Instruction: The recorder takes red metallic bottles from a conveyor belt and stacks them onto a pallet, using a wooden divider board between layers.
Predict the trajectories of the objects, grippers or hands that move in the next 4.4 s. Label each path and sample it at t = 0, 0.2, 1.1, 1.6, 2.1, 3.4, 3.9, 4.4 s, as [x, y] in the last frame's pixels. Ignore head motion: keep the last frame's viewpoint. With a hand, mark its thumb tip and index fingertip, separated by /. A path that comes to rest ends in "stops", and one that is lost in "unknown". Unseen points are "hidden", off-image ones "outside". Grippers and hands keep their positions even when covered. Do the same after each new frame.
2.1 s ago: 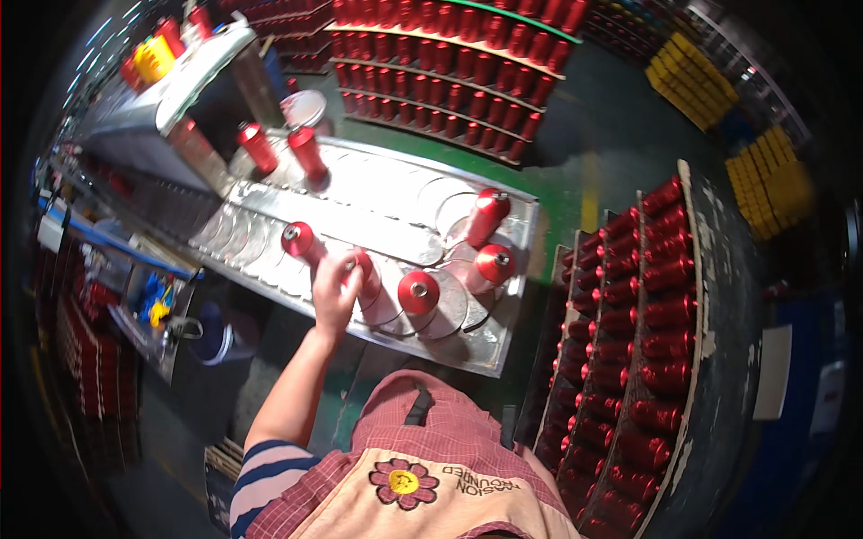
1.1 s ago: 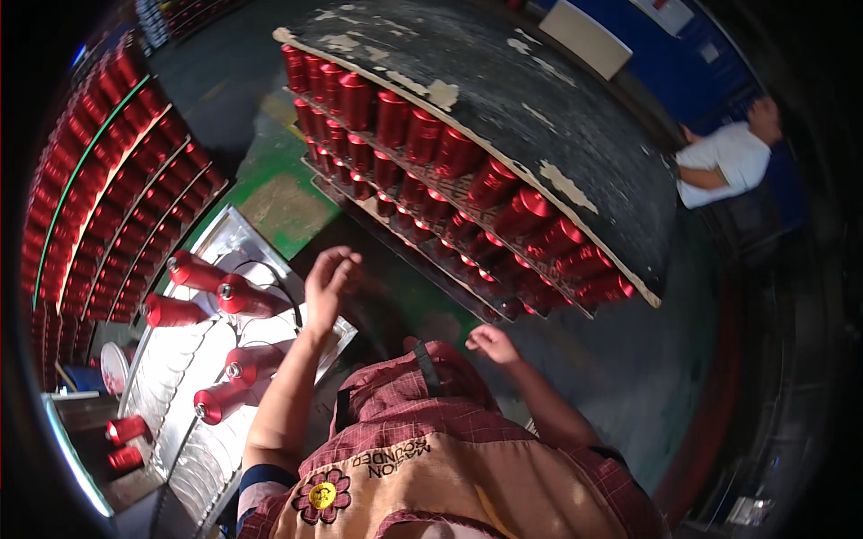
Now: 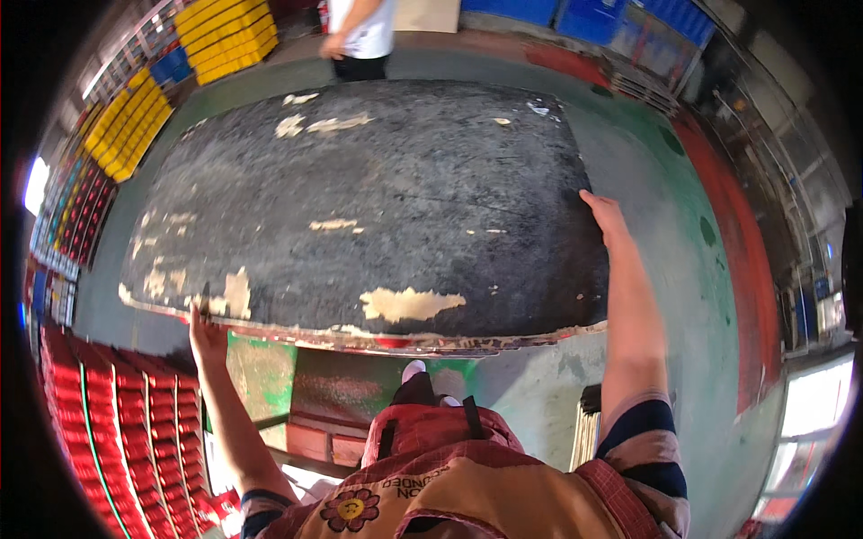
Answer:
worn black wooden divider board: [371, 209] [383, 212] [424, 225] [446, 204] [489, 240] [455, 248] [444, 157] [444, 157]
left hand: [190, 308]/[201, 303] [189, 306]/[201, 299] [162, 239]/[168, 231] [288, 100]/[296, 102] [433, 144]/[436, 150] [416, 242]/[415, 248] [369, 220]/[373, 221] [198, 155]/[204, 157]
right hand: [576, 192]/[583, 200] [571, 192]/[573, 202] [576, 261]/[574, 265] [565, 379]/[559, 379] [519, 499]/[511, 498] [449, 421]/[447, 410] [409, 388]/[403, 381] [421, 209]/[426, 215]

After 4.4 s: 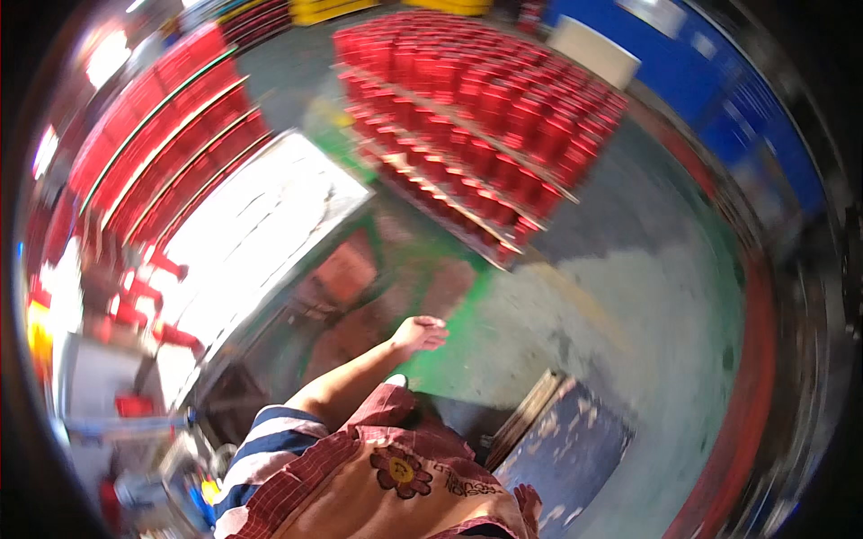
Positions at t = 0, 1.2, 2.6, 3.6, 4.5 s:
black and silver handheld spotlight: hidden [233, 462] [517, 134] [558, 58] outside
left hand: [440, 330]/[444, 328] [236, 457]/[221, 472] [497, 143]/[504, 127] [391, 119]/[394, 124] [315, 110]/[316, 113]
right hand: [528, 489]/[528, 485] [311, 331]/[316, 327] [527, 132]/[541, 122] [566, 56]/[570, 45] outside

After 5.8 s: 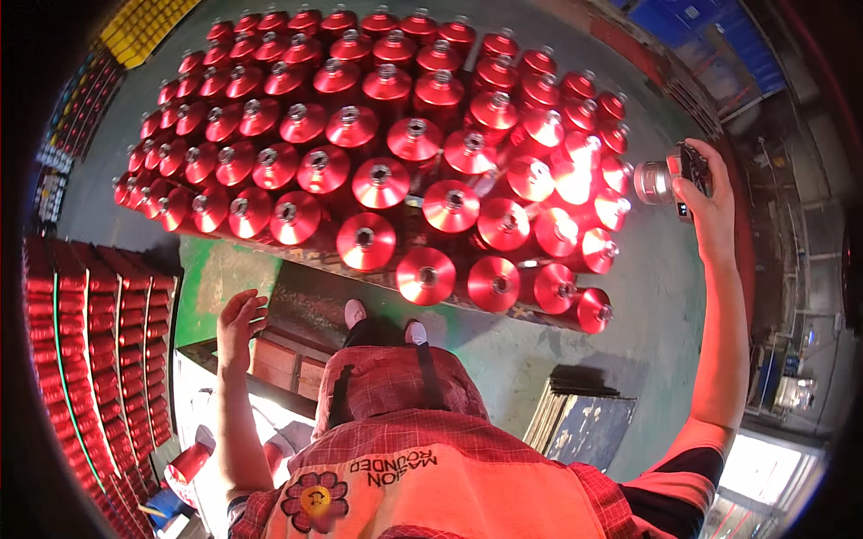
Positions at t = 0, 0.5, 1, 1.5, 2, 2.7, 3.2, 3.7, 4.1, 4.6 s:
black and silver handheld spotlight: [672, 179] outside outside [613, 81] [693, 123] outside outside [720, 177] [549, 384] [357, 519]
left hand: [250, 300]/[256, 292] [208, 333]/[212, 327] [180, 339]/[184, 333] [218, 288]/[224, 283] [235, 295]/[237, 291] [191, 329]/[195, 327] [196, 313]/[201, 311] [262, 351]/[265, 342] [472, 437]/[472, 404] [356, 527]/[360, 513]
right hand: [683, 181]/[688, 145] outside outside [629, 79]/[630, 41] [698, 118]/[706, 103] outside outside [729, 172]/[743, 152] [574, 403]/[587, 345] [357, 524]/[349, 501]

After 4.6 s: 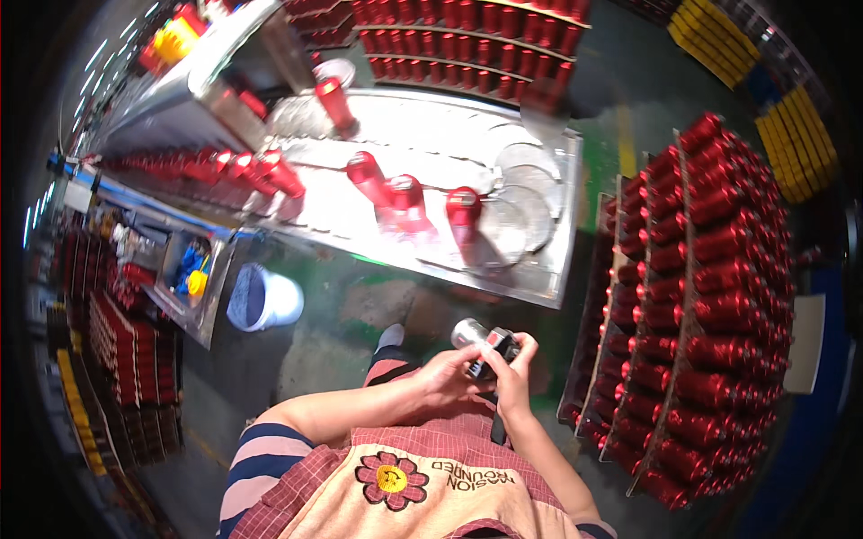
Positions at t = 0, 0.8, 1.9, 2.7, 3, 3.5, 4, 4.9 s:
black and silver handheld spotlight: [485, 348] [242, 282] [202, 294] hidden hidden hidden hidden hidden
red metallic bottle: [624, 363] [624, 363] [624, 363] [624, 363] [624, 363] [624, 363] [738, 363] [168, 39]
red metallic bottle: [665, 381] [665, 381] [665, 381] [665, 381] [665, 381] [644, 338] [637, 347] [215, 123]
red metallic bottle: [585, 411] [585, 411] [585, 411] [585, 411] [585, 411] [585, 411] [588, 411] [593, 293]
red metallic bottle: [632, 458] [632, 458] [632, 458] [632, 458] [632, 458] [601, 453] [572, 439] [585, 373]
left hand: [479, 347]/[491, 350] [250, 293]/[268, 292] [203, 294]/[211, 302] [682, 280]/[684, 283] [732, 335]/[738, 332] [732, 361]/[745, 347] [724, 368]/[734, 363] [175, 53]/[184, 44]
right hand: [487, 350]/[513, 337] [259, 301]/[285, 279] [415, 410]/[432, 411] [673, 497]/[690, 495] [686, 479]/[701, 482] [697, 436]/[706, 439] [669, 416]/[684, 412] [579, 327]/[606, 295]

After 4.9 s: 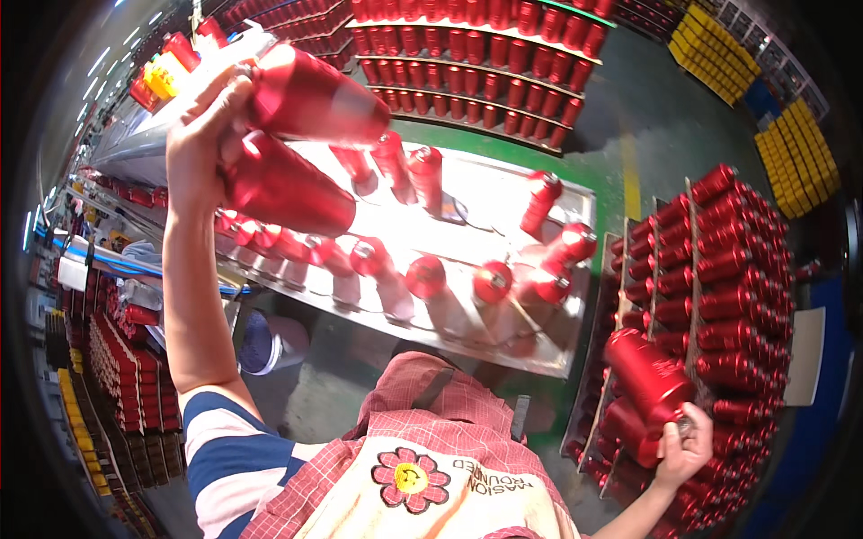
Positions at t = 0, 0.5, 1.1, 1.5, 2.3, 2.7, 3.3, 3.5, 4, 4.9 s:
red metallic bottle: [313, 97] [273, 114] [256, 89] [256, 89] hidden hidden hidden hidden hidden hidden
red metallic bottle: [286, 186] [290, 166] [275, 172] [298, 190] [279, 183] [212, 201] [281, 309] [283, 302] [299, 278] [335, 296]
red metallic bottle: [647, 375] [418, 97] [375, 113] [309, 113] [309, 113] [309, 113] [309, 113] hidden hidden hidden
red metallic bottle: [631, 431] [523, 245] [445, 220] [427, 234] [467, 262] [488, 249] [488, 249] [488, 249] [488, 249] [528, 274]
left hand: [250, 87]/[260, 72] [270, 115]/[268, 112] [270, 125]/[269, 118] [326, 154]/[328, 138] [284, 129]/[281, 120] [157, 147]/[161, 131] [253, 250]/[251, 239] [259, 245]/[247, 231] [289, 216]/[277, 207] [360, 257]/[363, 241]
right hand: [669, 428]/[687, 409] [533, 163]/[546, 138] [407, 145]/[415, 137] [397, 172]/[404, 150] [433, 215]/[442, 192] [484, 289]/[499, 260] [573, 312]/[579, 300] [603, 314]/[615, 299] [591, 265]/[601, 238] [533, 263]/[537, 240]

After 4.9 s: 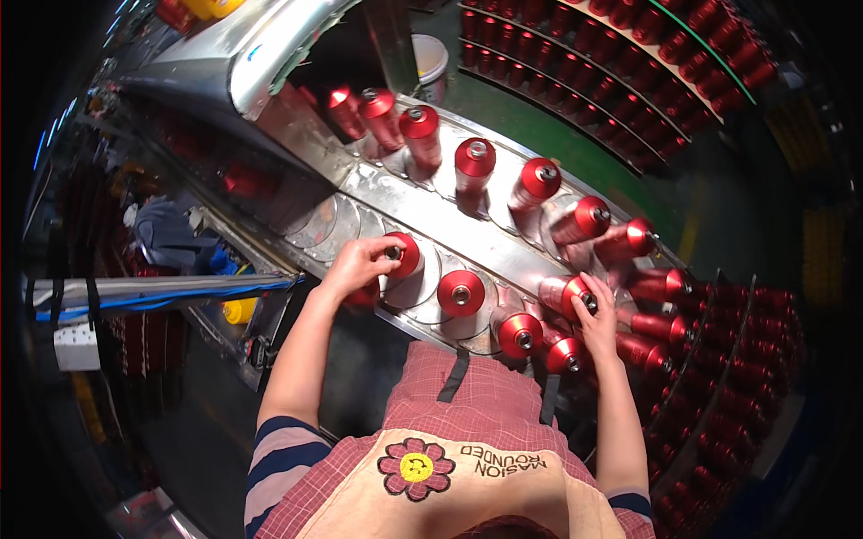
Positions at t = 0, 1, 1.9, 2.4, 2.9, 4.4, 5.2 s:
red metallic bottle: [361, 292] [359, 233] hidden hidden hidden hidden hidden
red metallic bottle: [566, 296] [407, 261] hidden hidden hidden hidden hidden
red metallic bottle: hidden hidden hidden [710, 494] [710, 494] [437, 415] [471, 299]
red metallic bottle: hidden hidden hidden hidden [700, 498] [415, 452] [446, 348]
red metallic bottle: hidden hidden hidden [648, 534] [648, 534] [562, 450] [522, 330]
red metallic bottle: hidden hidden hidden outside outside hidden [543, 383]
left hand: [391, 263]/[397, 243] [357, 230]/[349, 212] [621, 439]/[620, 439] [699, 502]/[703, 501] [698, 508]/[701, 509] [421, 427]/[422, 410] [476, 309]/[477, 292]
right hand: [574, 300]/[584, 276] [403, 277]/[402, 248] [613, 498]/[621, 488] outside outside [563, 477]/[570, 467] [530, 350]/[540, 331]

